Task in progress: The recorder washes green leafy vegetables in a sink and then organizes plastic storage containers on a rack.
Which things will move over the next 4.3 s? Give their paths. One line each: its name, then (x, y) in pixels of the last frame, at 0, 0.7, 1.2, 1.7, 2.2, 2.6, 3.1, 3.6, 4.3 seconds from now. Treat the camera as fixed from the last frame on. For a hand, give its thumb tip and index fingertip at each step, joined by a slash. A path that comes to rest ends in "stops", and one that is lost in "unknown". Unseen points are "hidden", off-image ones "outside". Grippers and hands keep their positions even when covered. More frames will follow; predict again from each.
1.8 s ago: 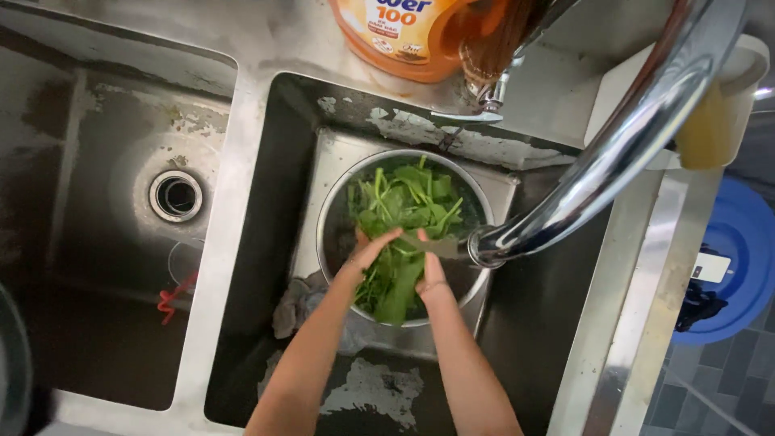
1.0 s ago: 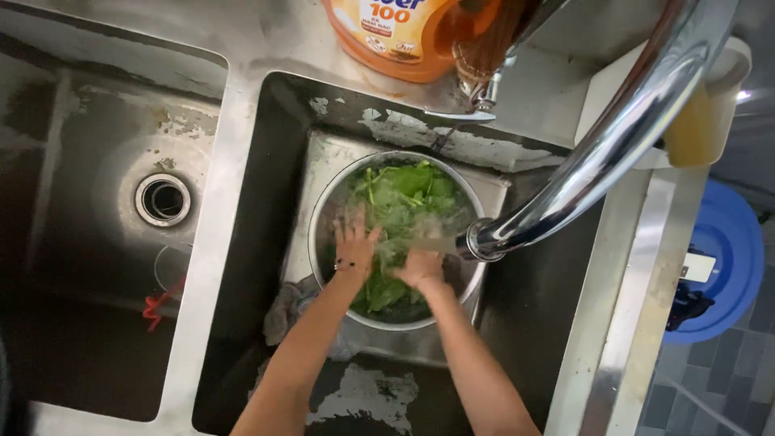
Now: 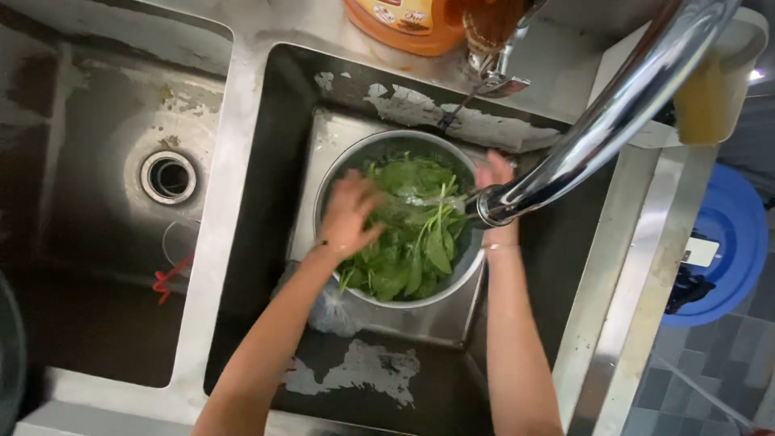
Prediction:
green leafy vegetables: (404, 228) (377, 231) (367, 224) (372, 225) (398, 219) (385, 235) (389, 218) (389, 219) (383, 351)
large steel bowl: (402, 218) (406, 224) (399, 221) (402, 225) (423, 221) (405, 226) (427, 221) (432, 220) (457, 241)
left hand: (380, 228)/(380, 194) (336, 201)/(327, 214) (335, 203)/(325, 220) (343, 215)/(334, 228) (382, 216)/(372, 230) (357, 210)/(345, 223) (382, 209)/(374, 221) (384, 225)/(386, 215) (412, 282)/(416, 282)
right hand: (484, 172)/(490, 156) (395, 205)/(431, 201) (373, 202)/(401, 200) (376, 206)/(408, 203) (397, 207)/(405, 200) (419, 217)/(450, 216) (390, 207)/(381, 207) (389, 212)/(384, 207) (406, 230)/(398, 225)

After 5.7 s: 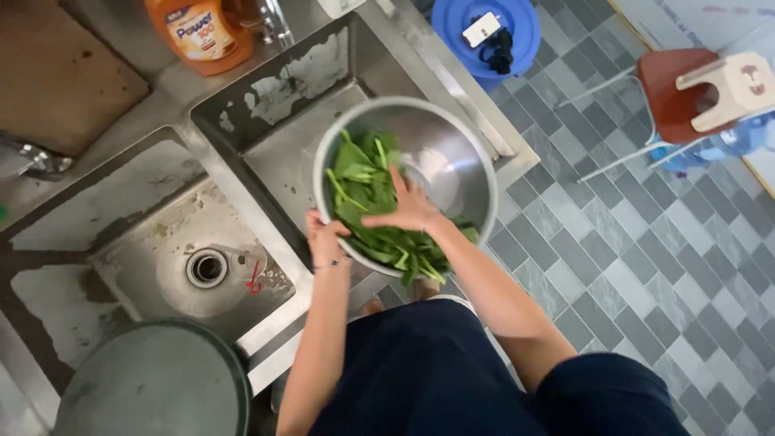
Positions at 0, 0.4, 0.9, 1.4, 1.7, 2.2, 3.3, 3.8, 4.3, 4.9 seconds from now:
green leafy vegetables: (381, 206) (427, 202) (447, 194) (472, 188) (484, 164) (486, 160) (491, 149) (491, 149) hidden hidden
large steel bowl: (406, 185) (438, 193) (440, 188) (469, 181) (484, 156) (487, 153) (483, 143) (483, 143) hidden hidden
left hand: (343, 228)/(324, 218) (381, 224)/(367, 209) (388, 218)/(380, 207) (427, 212)/(416, 193) (443, 180)/(422, 163) (447, 191)/(427, 163) (532, 193)/(528, 184) (690, 248)/(694, 244) unknown
right hand: (363, 224)/(393, 164) (441, 199)/(456, 148) (499, 192)/(517, 150) (560, 217)/(577, 198) (579, 197)/(585, 184) (578, 204)/(579, 198) (573, 312)/(567, 304) (643, 342)/(635, 347) outside outside

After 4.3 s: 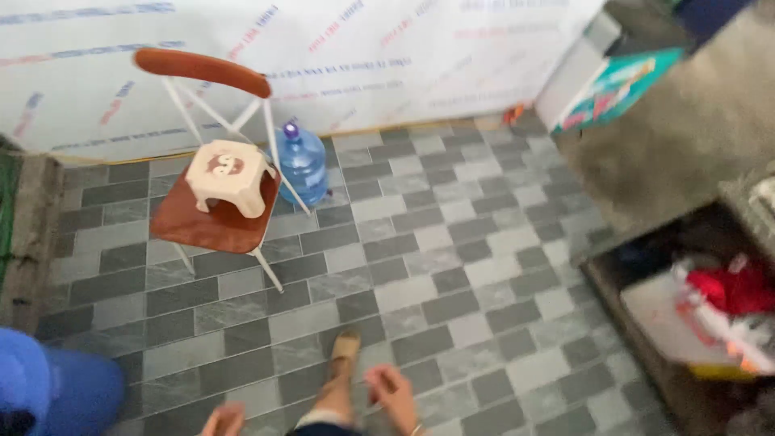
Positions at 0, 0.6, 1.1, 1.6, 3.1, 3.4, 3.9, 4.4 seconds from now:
right hand: (374, 375)/(372, 375) (601, 239)/(592, 226) (647, 77)/(640, 70) (755, 124)/(752, 121) outside outside outside outside

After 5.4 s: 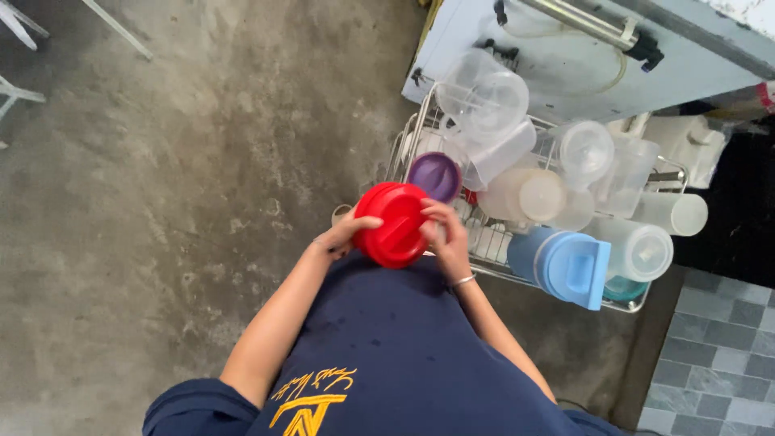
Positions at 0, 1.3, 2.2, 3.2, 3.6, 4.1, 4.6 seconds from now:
red round lid: (395, 225) (417, 203) (417, 211) (426, 206) stops
red round lid: (377, 216) (427, 207) (430, 213) (441, 204) stops
translucent purple-pink lid: (435, 177) (433, 219) (436, 218) stops
clear plastic pitcher: (483, 94) (483, 94) (483, 94) (454, 104) (452, 96) (486, 113) (474, 112)
clear pitcher with sticker: (496, 149) (496, 149) (496, 149) (487, 144) (534, 120) (525, 149) (518, 144)
left hand: (380, 219)/(384, 194) (429, 215)/(404, 197) (423, 231)/(386, 180) (437, 101)/(417, 100) (430, 92)/(418, 75) (468, 106)/(465, 81) (488, 126)/(466, 80)
right hand: (429, 224)/(430, 210) (432, 240)/(453, 231) (443, 241)/(468, 219) (489, 124)/(535, 133) (518, 145)/(572, 119) (508, 164)/(540, 100) (498, 170)/(535, 105)

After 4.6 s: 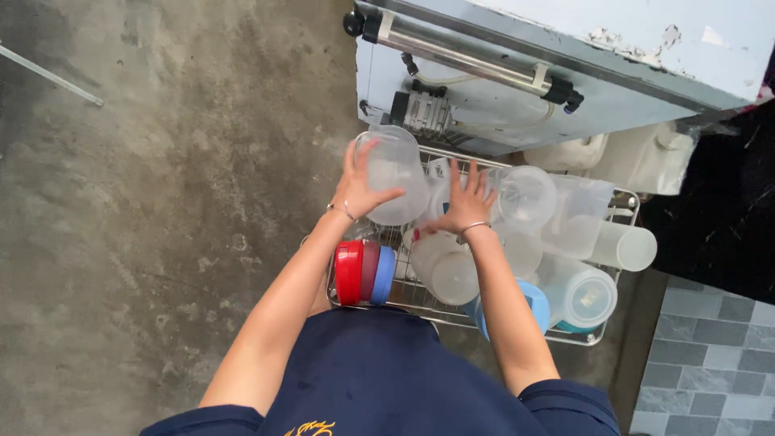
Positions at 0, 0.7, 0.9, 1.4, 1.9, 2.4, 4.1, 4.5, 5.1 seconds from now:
clear plastic pitcher: (390, 173) (395, 202) (387, 196) (390, 172) (385, 177) stops
translucent beige container: (446, 269) (446, 269) (446, 269) (446, 265) (422, 253) (427, 265) stops
light blue lidded jug: (515, 310) (515, 310) (515, 310) (515, 310) (515, 310) (515, 310) hidden (714, 101) (714, 101)
metal wire rack: (481, 242) (481, 242) (481, 242) (481, 242) (481, 242) (481, 242) (481, 242) (481, 242) (492, 256)
left hand: (401, 192)/(375, 144) (407, 237)/(413, 176) (394, 234)/(416, 182) (421, 221)/(431, 174) (396, 252)/(389, 221) (411, 281)/(399, 245) (293, 321)/(264, 305) (359, 379)/(337, 368) (396, 410)/(387, 400)
right hand: (426, 227)/(457, 158) (456, 227)/(476, 204) (440, 272)/(477, 233) (433, 291)/(462, 242) (410, 276)/(435, 234) (507, 222)/(565, 185) unknown

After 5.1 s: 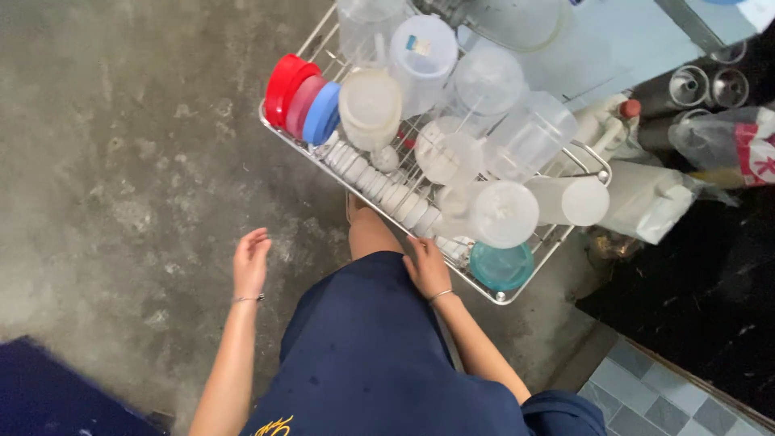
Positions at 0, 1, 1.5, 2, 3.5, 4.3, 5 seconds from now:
left hand: (265, 243)/(262, 232) (239, 175)/(245, 170) (248, 115)/(257, 115) (270, 101)/(272, 103) (273, 105)/(276, 109) (240, 34)/(244, 35) (513, 141)/(544, 122)
right hand: (405, 257)/(412, 234) (335, 193)/(341, 179) (332, 177)/(349, 171) (359, 211)/(353, 210) (366, 212)/(360, 208) (386, 234)/(385, 231) (474, 213)/(550, 193)

